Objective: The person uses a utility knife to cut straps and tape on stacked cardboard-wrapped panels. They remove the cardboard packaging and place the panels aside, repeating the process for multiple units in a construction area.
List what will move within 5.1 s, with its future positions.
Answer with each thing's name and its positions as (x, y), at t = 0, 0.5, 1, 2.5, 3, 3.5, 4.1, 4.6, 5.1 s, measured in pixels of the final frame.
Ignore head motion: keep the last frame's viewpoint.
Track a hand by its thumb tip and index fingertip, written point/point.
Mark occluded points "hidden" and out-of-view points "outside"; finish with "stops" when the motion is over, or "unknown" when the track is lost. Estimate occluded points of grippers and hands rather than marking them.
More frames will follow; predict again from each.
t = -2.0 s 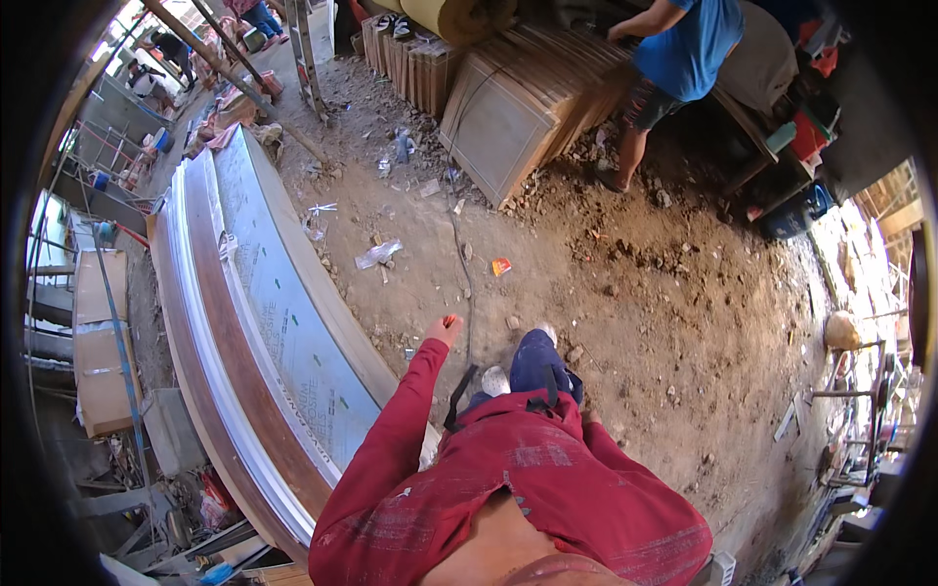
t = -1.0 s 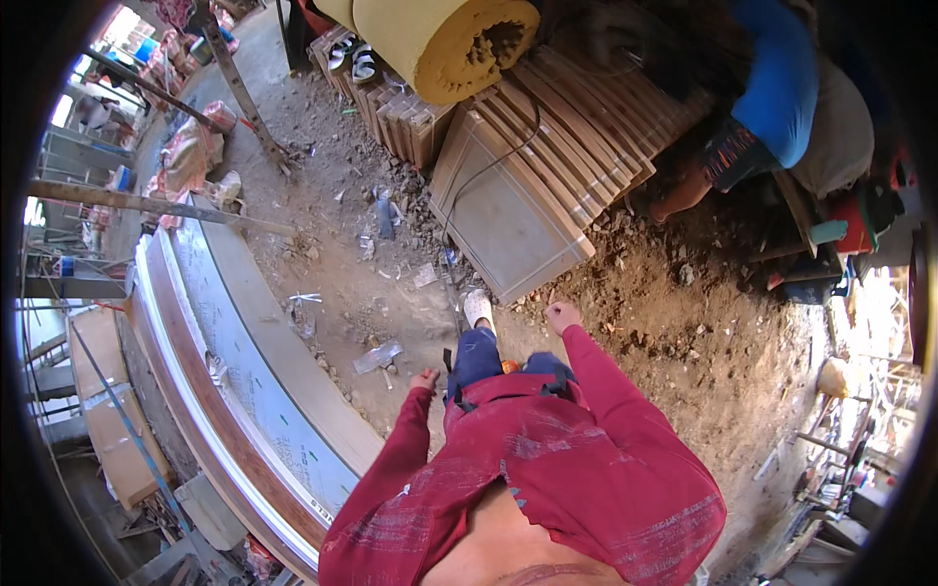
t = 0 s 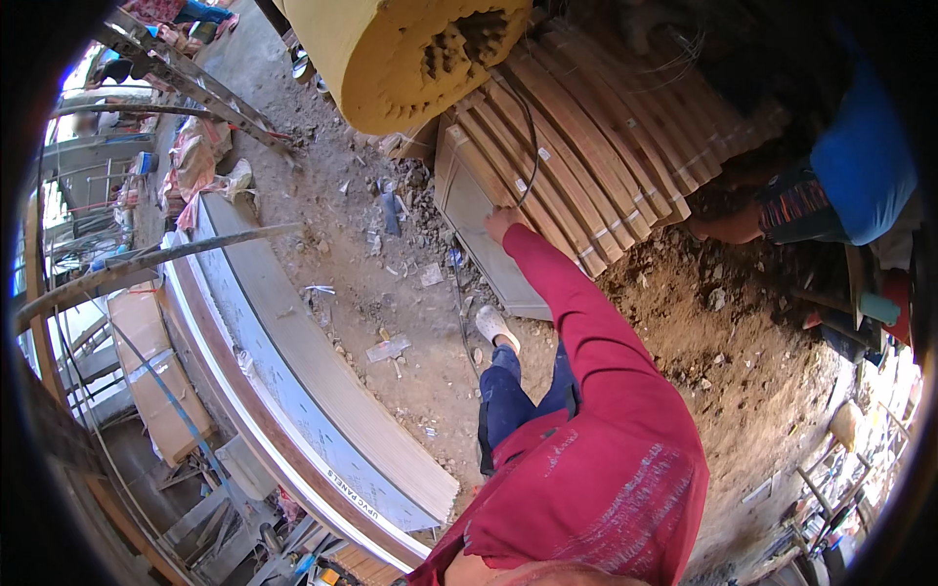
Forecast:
orange-handled hooked knife: hidden (444, 412) (484, 464) (516, 473) (514, 468) (549, 412) (512, 401) (455, 391) (539, 390)
black electrical cable: (519, 202) (600, 244) (582, 283) (705, 245) (691, 235) stops
left hand: (480, 476)/(480, 479) (451, 400)/(455, 405) (489, 454)/(492, 457) (522, 467)/(525, 469) (521, 457)/(524, 458) (533, 389)/(546, 382) (486, 383)/(495, 377) (436, 391)/(445, 390) (517, 400)/(522, 398)
right hand: (491, 229)/(495, 222) (633, 202)/(635, 176) (604, 249)/(594, 268) (691, 267)/(694, 260) (651, 291)/(660, 280) (567, 432)/(567, 423) (534, 407)/(537, 409) (478, 387)/(479, 389) (535, 392)/(530, 394)

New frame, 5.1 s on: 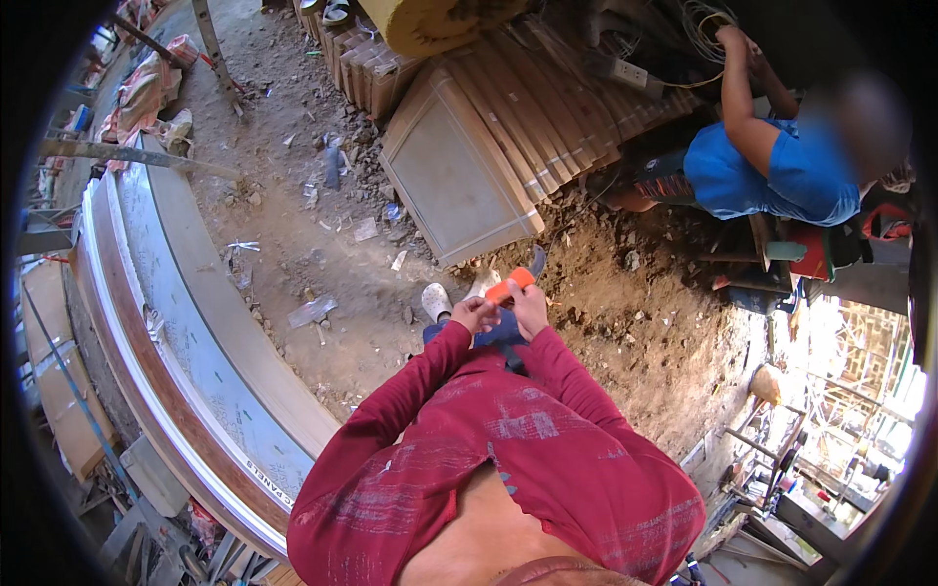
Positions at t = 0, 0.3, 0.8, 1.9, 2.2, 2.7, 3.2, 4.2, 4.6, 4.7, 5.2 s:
orange-handled hooked knife: (513, 283) (561, 275) (564, 230) (528, 211) (528, 212) (562, 192) (545, 232) (533, 230) (533, 226) (535, 235) (544, 248)
left hand: (488, 301)/(491, 302) (482, 265)/(482, 266) (518, 233)/(512, 228) (517, 235)/(514, 233) (520, 231)/(516, 234) (489, 232)/(487, 233) (510, 199)/(505, 205) (502, 195)/(507, 209) (502, 191)/(506, 208) (486, 189)/(493, 203) (395, 210)/(395, 226)
right hand: (513, 279)/(506, 286) (556, 274)/(558, 276) (565, 233)/(569, 230) (538, 211)/(537, 210) (541, 214)/(539, 213) (564, 201)/(564, 193) (547, 238)/(554, 229) (535, 237)/(542, 229) (536, 232)/(540, 231) (539, 245)/(543, 246) (545, 253)/(548, 244)

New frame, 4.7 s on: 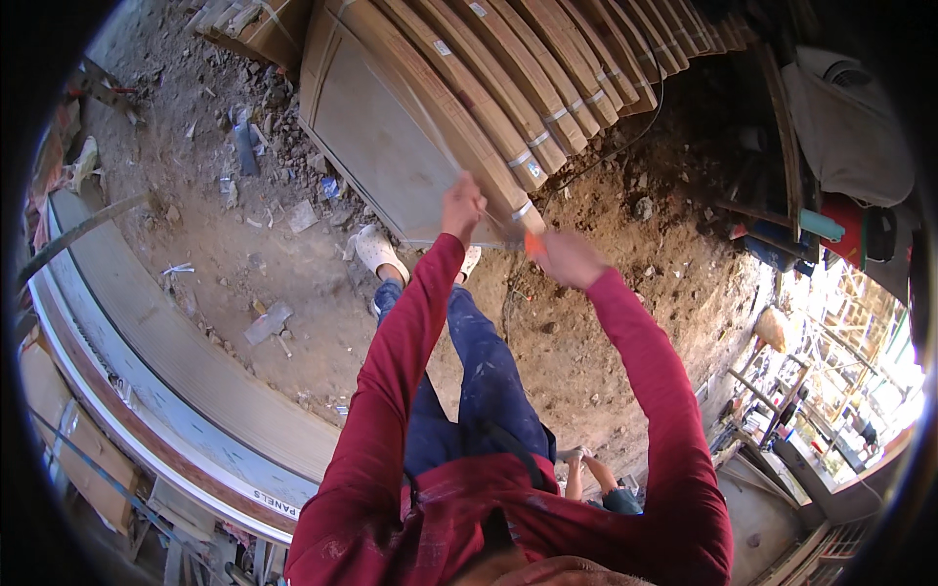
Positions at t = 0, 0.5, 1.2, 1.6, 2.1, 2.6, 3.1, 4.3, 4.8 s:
orange-handled hooked knife: (531, 242) (547, 278) (458, 96) outside outside outside (432, 42) (444, 292) (423, 253)
left hand: (447, 169)/(460, 191) (315, 224)/(322, 243) (308, 147)/(288, 137) (353, 46)/(343, 30) (365, 48)/(352, 37) (361, 44)/(360, 47) (305, 75)/(308, 75) (391, 231)/(390, 234) (387, 220)/(387, 224)
right hand: (538, 263)/(543, 258) (550, 291)/(554, 268) (460, 100)/(468, 86) outside outside outside (429, 48)/(441, 37) (445, 299)/(450, 291) (420, 261)/(427, 254)

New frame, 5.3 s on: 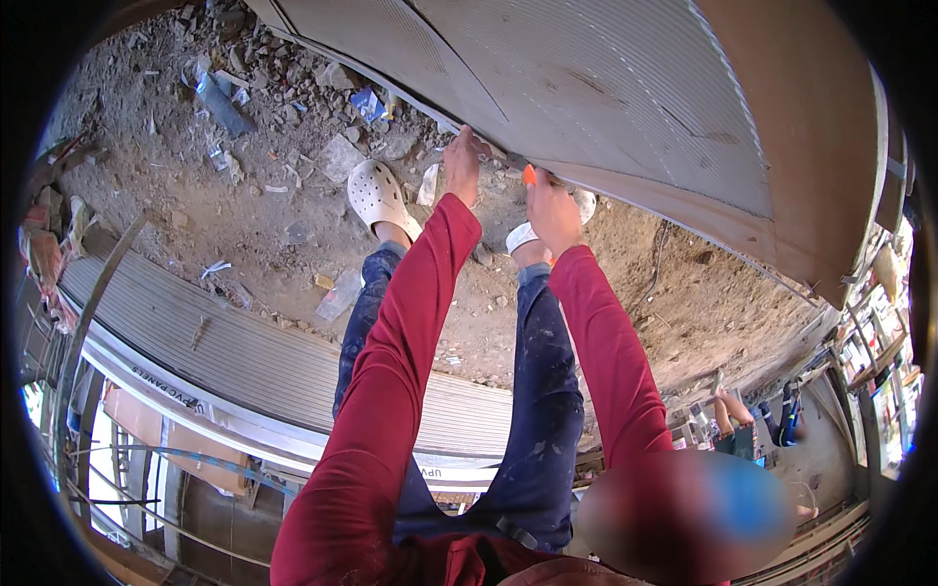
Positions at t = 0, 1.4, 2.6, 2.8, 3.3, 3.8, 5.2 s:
orange-handled hooked knife: (528, 173) (649, 339) (821, 311) (841, 281) (837, 265) (832, 271) (664, 429)
flat cardboard-wrapped panel pack: (616, 110) (616, 110) (616, 110) (495, 6) (509, 9) (459, 32) (343, 172)
left hand: (465, 126)/(481, 147) (679, 219)/(647, 205) unknown
right hand: (531, 189)/(540, 169) (636, 346)/(629, 344) (816, 294)/(806, 288) (843, 251)/(831, 245) (823, 229)/(819, 240) (818, 240)/(812, 244) (639, 435)/(652, 449)

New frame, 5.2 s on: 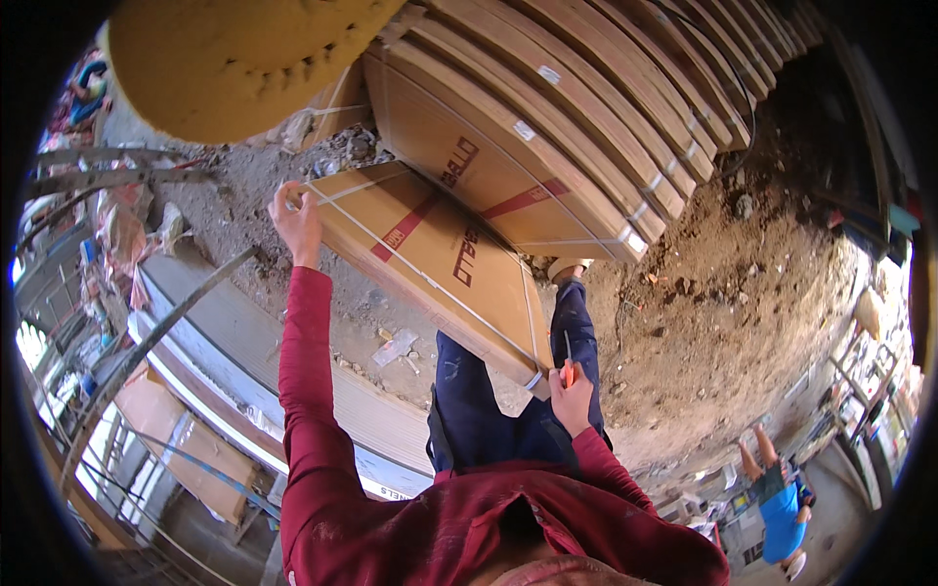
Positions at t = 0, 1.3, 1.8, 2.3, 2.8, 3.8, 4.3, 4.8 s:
orange-handled hooked knife: (567, 371) (624, 273) (654, 260) (644, 259) (622, 241) (628, 264) (627, 253) (606, 244)
flat cardboard-wrapped panel pack: (428, 264) (420, 278) (406, 268) stops
left hand: (308, 195)/(297, 185) (285, 245)/(260, 247) (592, 255)/(580, 236) (605, 251)/(588, 240) (600, 266)/(593, 255) (514, 160)/(510, 164) (527, 160)/(527, 165) (511, 163)/(522, 178)
right hand: (555, 372)/(564, 381) (625, 284)/(633, 278) (658, 267)/(665, 258) (648, 266)/(653, 256) (634, 252)/(641, 244) (630, 278)/(638, 265) (630, 266)/(638, 253) (609, 255)/(618, 244)

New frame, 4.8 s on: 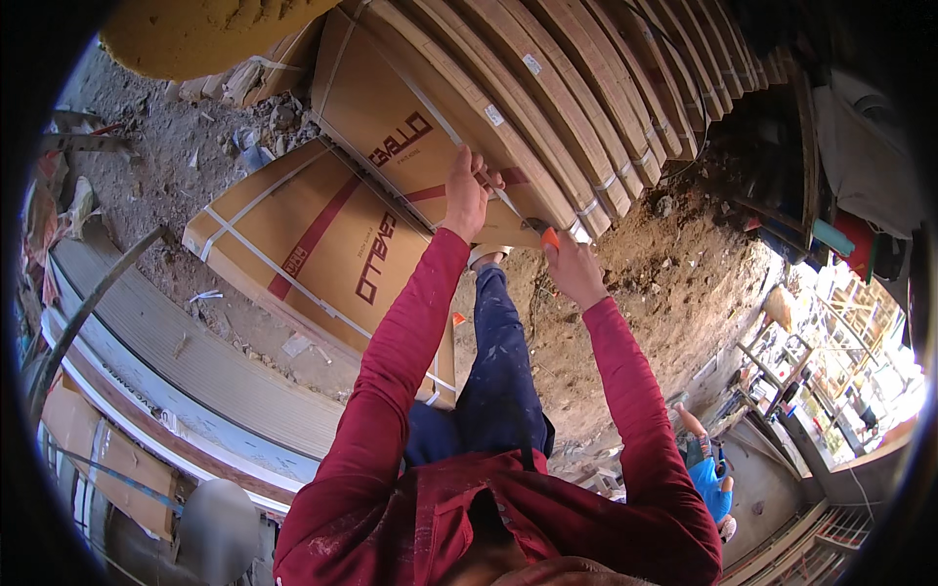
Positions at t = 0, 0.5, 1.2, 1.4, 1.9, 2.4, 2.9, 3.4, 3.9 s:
orange-handled hooked knife: (548, 236) (549, 223) (392, 31) (387, 54) (362, 29) (384, 32) (377, 39) (436, 22) (454, 202)
left hand: (463, 147)/(474, 163) (389, 175)/(399, 189) (368, 60)/(347, 47) (367, 53)/(349, 39) (362, 56)/(357, 44) (366, 56)/(365, 49) (362, 52)/(364, 47) (344, 88)/(341, 88) (368, 159)/(331, 145)
right hand: (552, 247)/(559, 236) (554, 232)/(555, 221) (402, 47)/(400, 25) (409, 57)/(396, 32) (382, 32)/(382, 29) (398, 33)/(414, 31) (392, 43)/(400, 41) (427, 39)/(442, 26) (445, 208)/(455, 192)

